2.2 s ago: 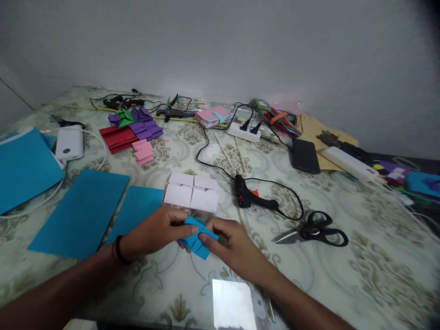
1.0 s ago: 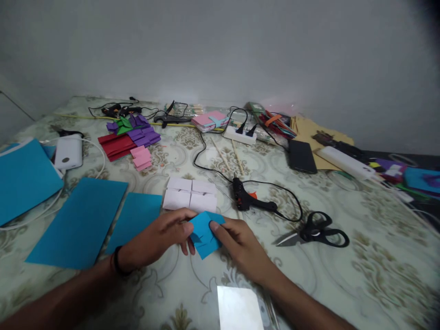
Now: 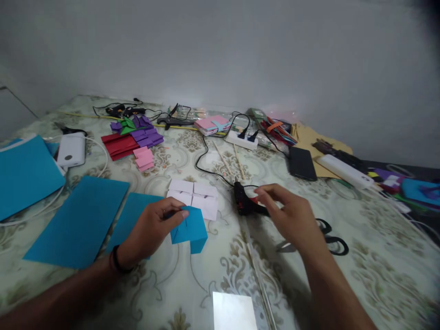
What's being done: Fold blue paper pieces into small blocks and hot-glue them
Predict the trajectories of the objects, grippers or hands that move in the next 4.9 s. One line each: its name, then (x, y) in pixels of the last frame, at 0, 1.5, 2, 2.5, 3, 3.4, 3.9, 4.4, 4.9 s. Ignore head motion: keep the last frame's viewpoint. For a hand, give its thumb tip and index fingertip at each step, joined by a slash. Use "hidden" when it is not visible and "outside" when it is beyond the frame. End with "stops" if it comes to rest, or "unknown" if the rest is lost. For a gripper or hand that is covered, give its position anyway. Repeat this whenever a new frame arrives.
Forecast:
small folded blue paper piece: (190, 227) (188, 220) (188, 225) (187, 224) (187, 225) (186, 224) (185, 223) (184, 222) (183, 217)
black hot glue gun: (246, 201) hidden (230, 210) (227, 218) (227, 218) (228, 219) stops
left hand: (188, 213)/(185, 217) (191, 207)/(192, 211) (190, 209)/(189, 204) (188, 210)/(189, 201) (188, 210)/(189, 202) (189, 210)/(191, 207) (187, 209)/(189, 206) (187, 207)/(187, 204) (185, 203)/(185, 200)

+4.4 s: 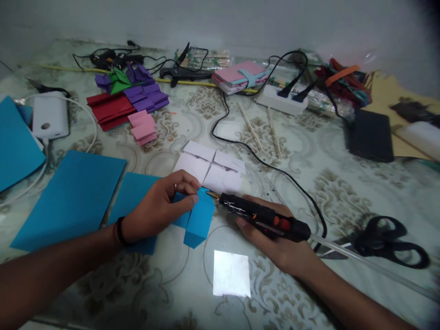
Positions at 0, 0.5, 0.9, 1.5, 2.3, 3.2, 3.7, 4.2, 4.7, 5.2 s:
small folded blue paper piece: (195, 215) (193, 210) (191, 204) (193, 201) (198, 204) (194, 204) (195, 207) (199, 211) (203, 217) (204, 217)
black hot glue gun: (265, 218) (266, 218) (264, 217) (258, 215) (261, 213) (267, 233) (267, 233) (267, 233) (267, 230) (300, 209)
large black-handled scissors: (372, 244) (372, 244) (372, 244) (372, 244) (372, 244) (373, 240) (397, 200) (373, 177) (349, 154) (349, 154)
left hand: (198, 196)/(199, 192) (195, 191)/(196, 186) (195, 187)/(194, 183) (192, 187)/(191, 183) (193, 188)/(193, 188) (194, 189)/(194, 189) (195, 191)/(195, 190) (198, 196)/(197, 191) (203, 203)/(204, 199) (203, 204)/(203, 198)
right hand: (238, 216)/(253, 230) (238, 216)/(250, 228) (237, 215)/(246, 227) (234, 214)/(251, 227) (242, 216)/(252, 226) (413, 257)/(385, 233) (425, 219)/(424, 221) (312, 152)/(302, 152) (282, 217)/(276, 204) (329, 220)/(312, 207)

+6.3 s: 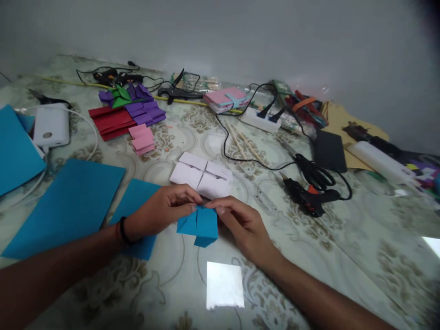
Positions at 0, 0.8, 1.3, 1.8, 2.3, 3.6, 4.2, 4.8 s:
small folded blue paper piece: (200, 225) (203, 225) (202, 228) (203, 235) (197, 233) (197, 236) (204, 229) (204, 228)
left hand: (198, 209)/(201, 206) (205, 216)/(207, 204) (203, 216)/(200, 222) (205, 221)/(189, 230) (204, 220)/(192, 226) (204, 220)/(197, 228) (204, 218)/(188, 227) (200, 221)/(183, 227)
right hand: (216, 207)/(206, 212) (207, 217)/(207, 208) (205, 217)/(204, 204) (202, 223)/(213, 232) (201, 230)/(214, 233) (204, 224)/(211, 231) (208, 217)/(212, 224) (204, 220)/(215, 230)

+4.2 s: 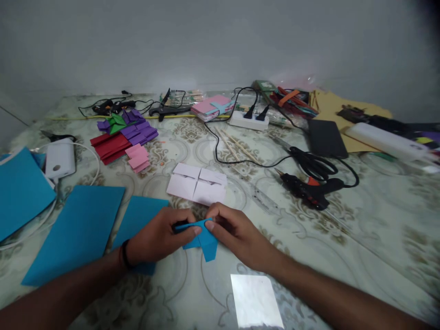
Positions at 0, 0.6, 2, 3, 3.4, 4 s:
small folded blue paper piece: (201, 237) (202, 235) (204, 249) (210, 236) (208, 239) (212, 236)
left hand: (201, 226)/(187, 236) (197, 229)/(181, 237) (196, 239)/(188, 245) (199, 228)/(190, 241) (195, 231)/(180, 237) (200, 224)/(191, 241)
right hand: (202, 224)/(209, 230) (199, 228)/(214, 236) (198, 240)/(213, 248) (203, 230)/(207, 235) (204, 234)/(207, 239) (203, 230)/(207, 234)

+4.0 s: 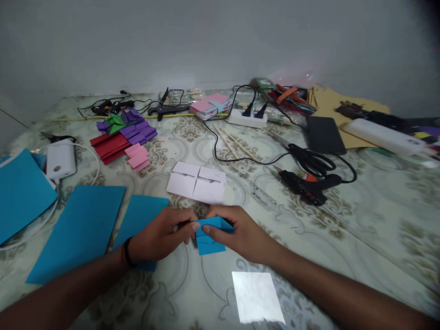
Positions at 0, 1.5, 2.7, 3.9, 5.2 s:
small folded blue paper piece: (212, 234) (210, 237) (212, 219) (198, 213) (183, 215)
black hot glue gun: (307, 188) (307, 188) (307, 188) hidden (314, 173)
left hand: (200, 222)/(191, 239) (197, 234)/(184, 239) (198, 220)/(188, 234) (195, 223)/(188, 230) (197, 221)/(193, 208)
right hand: (203, 228)/(207, 232) (202, 236)/(212, 240) (203, 226)/(210, 233) (291, 196)/(274, 195) (281, 181)/(278, 187)

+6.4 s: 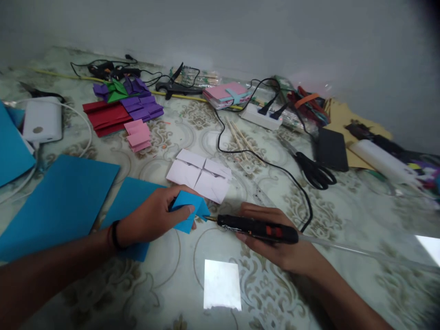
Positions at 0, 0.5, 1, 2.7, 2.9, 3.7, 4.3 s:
right hand: (239, 231)/(236, 228) (240, 231)/(236, 222) (240, 230)/(236, 222) (238, 227)/(237, 224) (239, 227)/(237, 222) (238, 231)/(235, 233) (246, 235)/(242, 221)

